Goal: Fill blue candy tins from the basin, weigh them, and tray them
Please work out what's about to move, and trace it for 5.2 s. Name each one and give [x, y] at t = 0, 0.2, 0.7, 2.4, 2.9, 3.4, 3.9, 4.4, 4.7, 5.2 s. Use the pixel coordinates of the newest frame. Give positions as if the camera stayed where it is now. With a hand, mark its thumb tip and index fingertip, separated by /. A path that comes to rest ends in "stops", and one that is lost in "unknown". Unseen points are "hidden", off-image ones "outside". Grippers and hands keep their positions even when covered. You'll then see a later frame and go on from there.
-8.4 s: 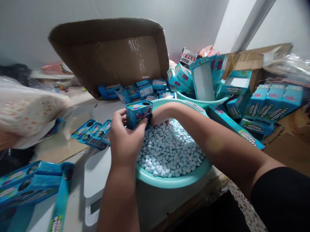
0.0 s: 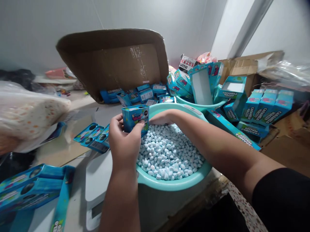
blue candy tin: [136, 119] [133, 118] [130, 117] [140, 118] [140, 118] [144, 119] [148, 120] [149, 123] stops
handful of pale blue candies: hidden hidden hidden hidden hidden [161, 114] [159, 96] [158, 97] [160, 94] [159, 98]
left hand: [143, 120]/[129, 115] [141, 118]/[125, 113] [139, 118]/[124, 114] [147, 122]/[134, 117] [147, 127]/[135, 116] [148, 128]/[143, 119] [151, 130]/[148, 116] [154, 132]/[152, 120] [153, 131]/[152, 123] [153, 131]/[151, 123]

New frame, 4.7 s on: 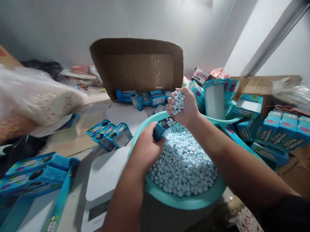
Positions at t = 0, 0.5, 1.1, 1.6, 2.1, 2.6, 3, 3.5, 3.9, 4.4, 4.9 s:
handful of pale blue candies: [177, 103] [175, 107] [175, 107] [174, 107] [174, 107] [174, 106] [175, 107] [172, 115] [172, 115] [171, 116] hidden
right hand: [175, 89]/[176, 97] [174, 94]/[175, 99] [173, 94]/[174, 98] [173, 94]/[173, 98] [174, 92]/[173, 98] [177, 90]/[175, 99] [178, 89]/[174, 100] [173, 95]/[171, 99] [173, 92]/[170, 100] [173, 88]/[169, 102] [178, 82]/[172, 97]

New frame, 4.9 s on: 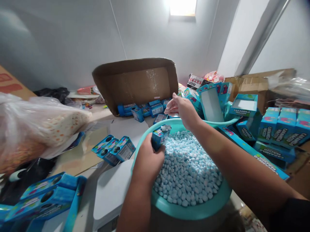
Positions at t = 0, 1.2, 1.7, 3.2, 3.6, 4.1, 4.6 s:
right hand: [171, 92]/[167, 107] [151, 115]/[164, 127] [151, 115]/[162, 125] [150, 125]/[165, 126] [151, 126]/[166, 127] [151, 120]/[161, 124] [153, 124]/[163, 130]

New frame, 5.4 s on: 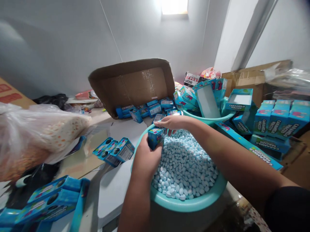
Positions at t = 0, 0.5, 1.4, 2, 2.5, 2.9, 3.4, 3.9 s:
blue candy tin: [156, 137] [156, 137] [155, 134] [137, 131] [119, 125] [128, 126] [129, 135] [129, 135]
left hand: [161, 142]/[157, 134] [161, 142]/[156, 135] [160, 141]/[157, 139] [146, 134]/[138, 135] [127, 122]/[110, 118] [130, 125]/[126, 118] [136, 119]/[128, 115] [143, 114]/[136, 109]
right hand: [149, 126]/[158, 130] [157, 129]/[160, 128] [157, 128]/[159, 123] [164, 122]/[158, 120] [162, 152]/[158, 136] [163, 155]/[160, 151] [138, 180]/[143, 153] [166, 152]/[161, 147]

